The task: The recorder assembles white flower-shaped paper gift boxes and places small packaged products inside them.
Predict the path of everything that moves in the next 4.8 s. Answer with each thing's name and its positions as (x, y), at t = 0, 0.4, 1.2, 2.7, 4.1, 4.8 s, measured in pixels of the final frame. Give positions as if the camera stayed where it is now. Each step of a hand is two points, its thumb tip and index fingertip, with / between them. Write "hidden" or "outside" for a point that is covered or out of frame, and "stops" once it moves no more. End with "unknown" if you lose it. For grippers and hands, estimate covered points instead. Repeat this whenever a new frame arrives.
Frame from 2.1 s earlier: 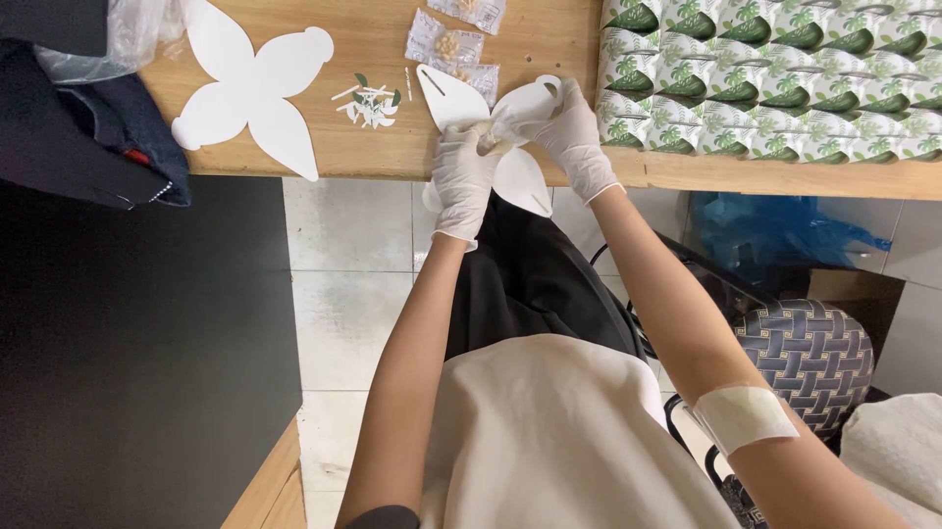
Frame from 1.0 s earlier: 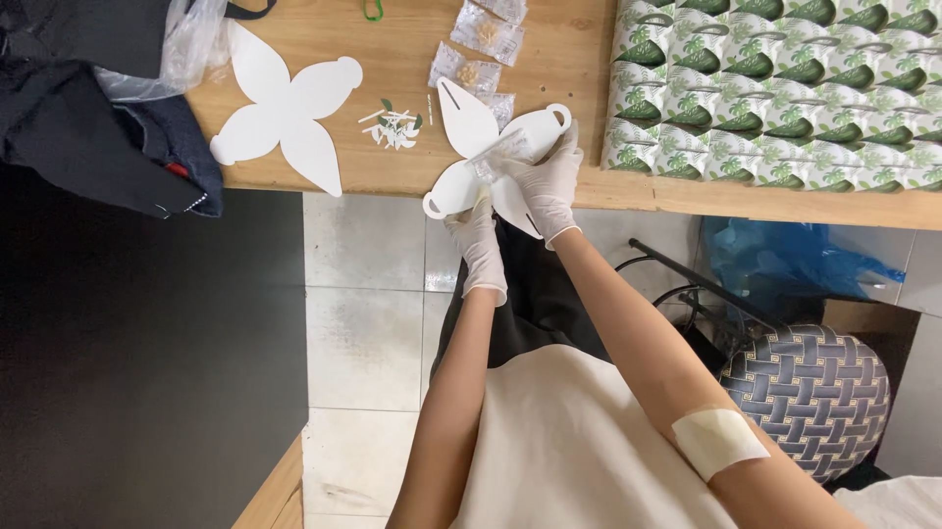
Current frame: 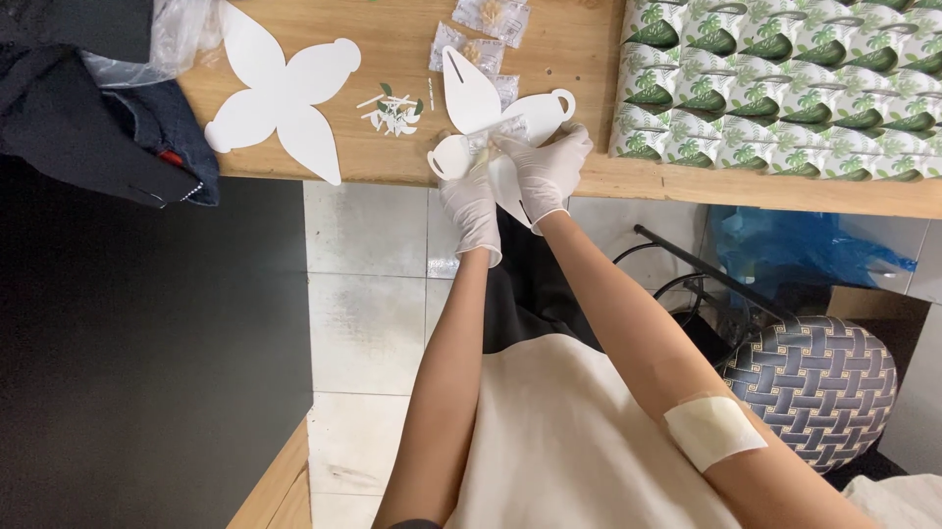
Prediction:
flower-shaped paper gift box with green leaf print: (497, 143) (498, 140) (497, 133) (487, 125) (494, 149) (492, 151)
left hand: (486, 149)/(451, 134) (478, 150)/(444, 132) (490, 136)/(460, 128) (504, 145)/(471, 87) (488, 133)/(486, 123) (485, 144)/(487, 132)
right hand: (496, 142)/(560, 127) (511, 153)/(536, 133) (516, 132)/(575, 115) (509, 146)/(502, 102) (505, 131)/(505, 116) (498, 138)/(496, 128)

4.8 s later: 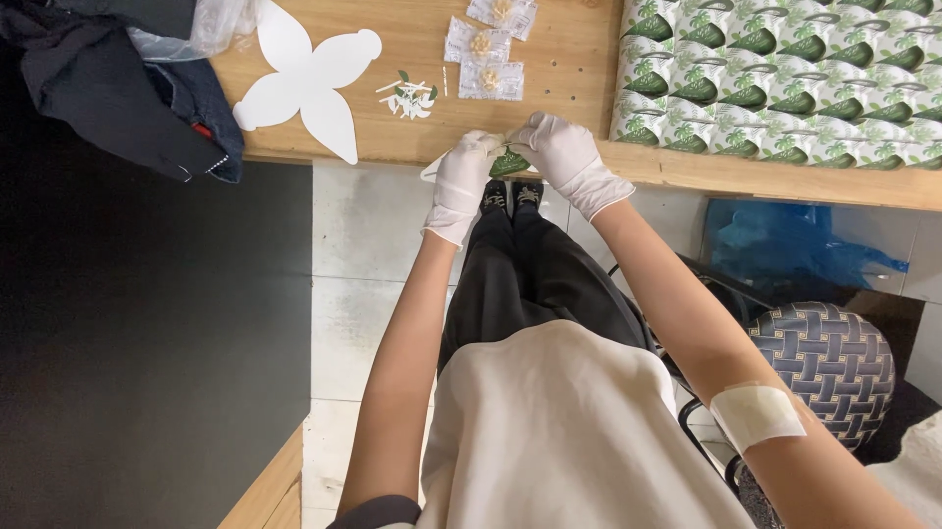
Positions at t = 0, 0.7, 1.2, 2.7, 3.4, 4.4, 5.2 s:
flower-shaped paper gift box with green leaf print: (506, 159) (503, 157) (503, 149) (509, 147) (514, 148) (527, 149) (531, 142)
left hand: (500, 153)/(502, 142) (451, 184)/(427, 174) (455, 166)/(416, 146) (500, 161)/(503, 128) (508, 152)/(507, 126) (519, 150)/(515, 133) (514, 137)/(519, 130)
right hand: (513, 147)/(511, 137) (514, 143)/(518, 138) (516, 145)/(516, 139) (517, 142)/(516, 133) (520, 145)/(520, 136) (534, 139)/(537, 135) (537, 122)/(545, 119)

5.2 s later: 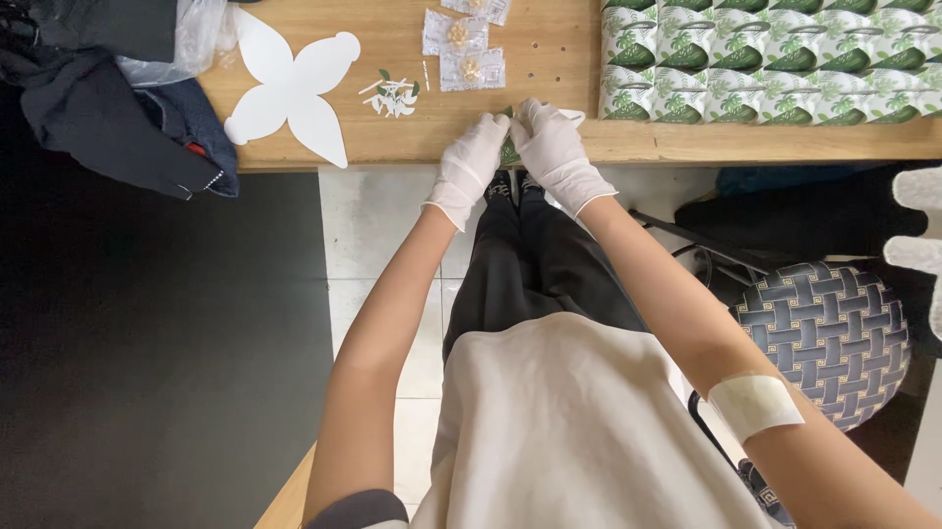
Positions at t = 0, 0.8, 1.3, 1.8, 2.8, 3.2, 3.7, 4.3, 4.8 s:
flower-shaped paper gift box with green leaf print: (511, 140) (511, 136) (509, 136) (506, 138) (491, 142) (488, 126) (494, 144) stops
left hand: (494, 136)/(498, 129) (503, 135)/(497, 133) (498, 135)/(494, 133) (495, 136)/(498, 129) (479, 185)/(453, 175) (488, 182)/(463, 151) (457, 154)/(437, 134) (461, 148)/(440, 117) (470, 164)/(458, 144)
right hand: (514, 119)/(522, 116) (515, 125)/(514, 129) (516, 119)/(509, 126) (512, 120)/(513, 120) (491, 125)/(494, 101) (526, 114)/(517, 104) (518, 140)/(510, 123) (511, 139)/(512, 130) (494, 143)/(496, 124)

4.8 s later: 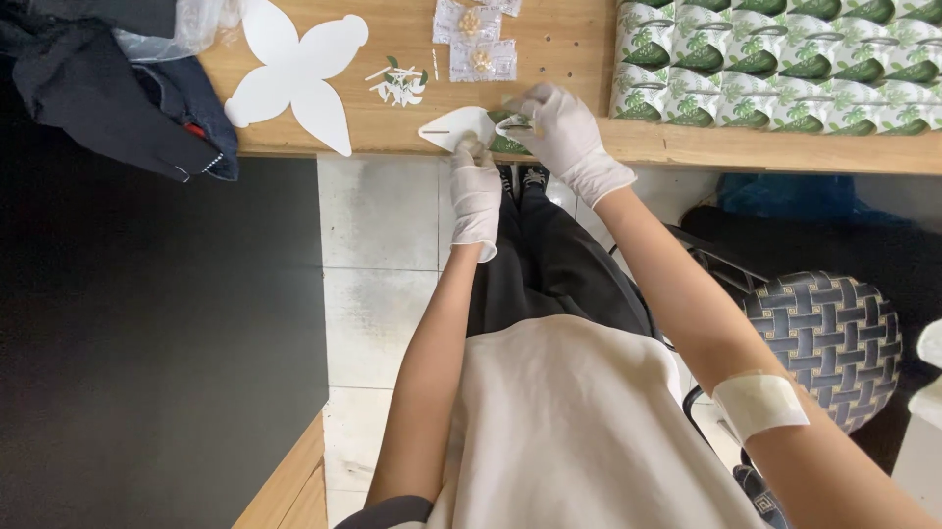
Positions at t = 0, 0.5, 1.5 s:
left hand: (484, 151)/(474, 130) (497, 154)/(490, 145) (504, 140)/(491, 108)
right hand: (511, 130)/(515, 110) (517, 138)/(530, 104) (519, 138)/(536, 124)

